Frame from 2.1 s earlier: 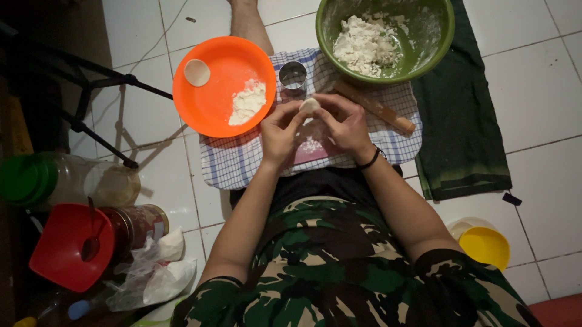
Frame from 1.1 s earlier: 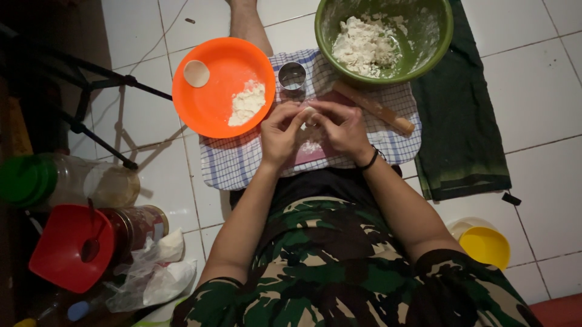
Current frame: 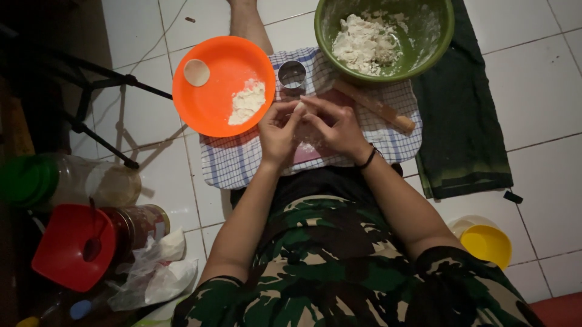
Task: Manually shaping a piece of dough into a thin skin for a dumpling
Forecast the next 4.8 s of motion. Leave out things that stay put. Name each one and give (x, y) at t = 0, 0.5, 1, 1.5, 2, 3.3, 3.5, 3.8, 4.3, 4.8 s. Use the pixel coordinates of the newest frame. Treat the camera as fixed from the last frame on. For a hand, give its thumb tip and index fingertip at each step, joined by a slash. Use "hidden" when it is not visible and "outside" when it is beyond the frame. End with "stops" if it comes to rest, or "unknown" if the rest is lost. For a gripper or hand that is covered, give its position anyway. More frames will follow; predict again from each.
left hand: (305, 108)/(300, 102) (301, 107)/(296, 92) (306, 111)/(302, 96) (307, 110)/(305, 96) (304, 109)/(296, 95) (305, 110)/(295, 90) (306, 110)/(294, 87) (306, 109)/(293, 88) (304, 109)/(297, 95) (306, 110)/(299, 95)
right hand: (303, 118)/(300, 100) (308, 114)/(303, 99) (309, 118)/(305, 109) (307, 115)/(305, 101) (312, 111)/(313, 92) (305, 118)/(298, 101) (303, 124)/(294, 101) (302, 123)/(297, 107) (306, 120)/(305, 92) (302, 117)/(299, 95)

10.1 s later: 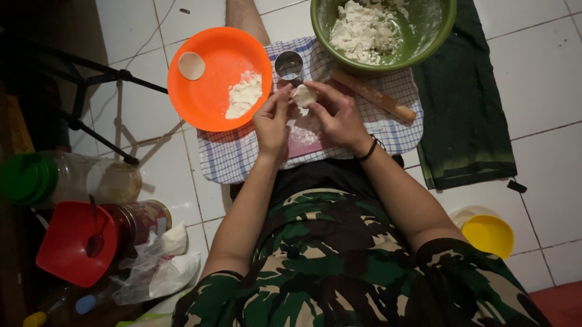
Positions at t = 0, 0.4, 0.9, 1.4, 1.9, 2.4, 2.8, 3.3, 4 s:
small white dough disc: (304, 95) (303, 101) (304, 94) (303, 97) (294, 101) stops
left hand: (282, 92)/(287, 83) (299, 97)/(296, 90) (283, 91)/(291, 82) (298, 96)/(295, 93) (309, 102)/(302, 95) (298, 97)/(298, 90) (298, 100)/(295, 91) (301, 102)/(296, 96) (301, 101)/(297, 95)
right hand: (306, 106)/(301, 83) (303, 111)/(297, 91) (310, 102)/(303, 80) (306, 105)/(301, 82) (302, 113)/(294, 92) (299, 115)/(294, 93) (301, 113)/(296, 92) (299, 118)/(294, 90) (301, 113)/(297, 91)

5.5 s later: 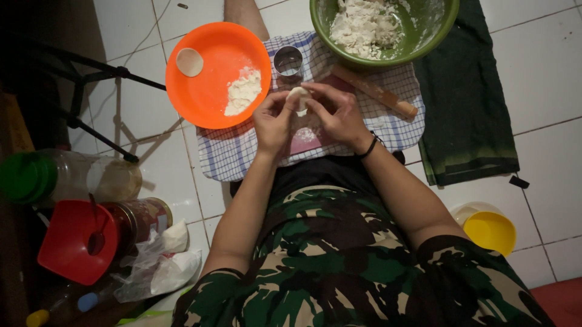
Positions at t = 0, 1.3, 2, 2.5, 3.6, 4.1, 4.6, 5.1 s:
right hand: (304, 102)/(298, 85) (303, 105)/(301, 91) (302, 106)/(300, 91) (307, 97)/(304, 83) (298, 112)/(296, 88) (298, 114)/(296, 87) (303, 106)/(304, 74) (300, 110)/(301, 73)

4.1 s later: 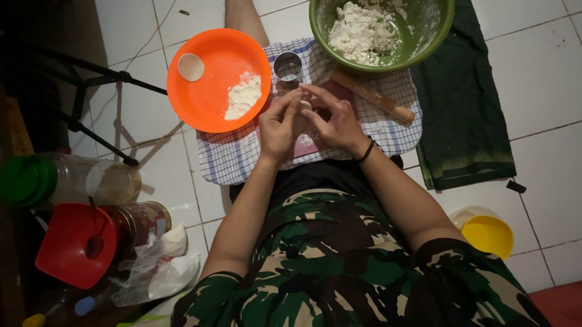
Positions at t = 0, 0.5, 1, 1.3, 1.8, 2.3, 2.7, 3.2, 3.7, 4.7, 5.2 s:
left hand: (299, 101)/(302, 89) (301, 100)/(302, 86) (298, 97)/(295, 79) (306, 101)/(304, 87) (302, 99)/(303, 85) (290, 90)/(297, 76) (303, 97)/(299, 78) (302, 98)/(300, 82) (298, 100)/(298, 85) (297, 95)/(295, 82) (292, 94)/(297, 83)
right hand: (300, 114)/(298, 86) (304, 105)/(306, 73) (301, 109)/(303, 72) (301, 113)/(299, 74) (299, 114)/(298, 75) (305, 102)/(306, 67) (303, 106)/(302, 70) (304, 105)/(305, 73) (299, 112)/(300, 76) (302, 108)/(304, 71) (304, 103)/(307, 69)

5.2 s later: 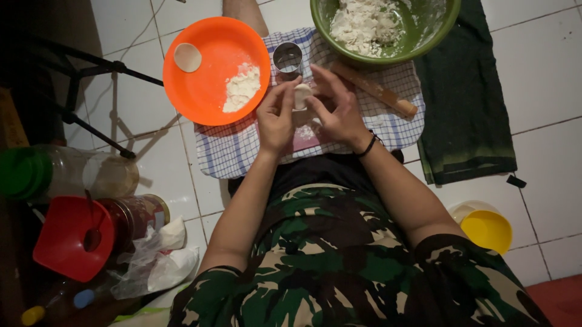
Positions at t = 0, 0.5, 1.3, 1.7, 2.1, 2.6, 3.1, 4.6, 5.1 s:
left hand: (293, 91)/(298, 80) (303, 100)/(303, 88) (294, 98)/(298, 84) (296, 95)/(301, 88) (300, 98)/(305, 96) (294, 95)/(296, 86) (299, 100)/(294, 92) (310, 92)/(304, 76) (302, 88)/(310, 86)
right hand: (304, 100)/(308, 66) (303, 113)/(302, 76) (303, 108)/(303, 75) (303, 106)/(305, 73) (303, 108)/(302, 74) (307, 99)/(309, 65) (304, 110)/(304, 77) (310, 103)/(316, 69) (311, 103)/(319, 67)

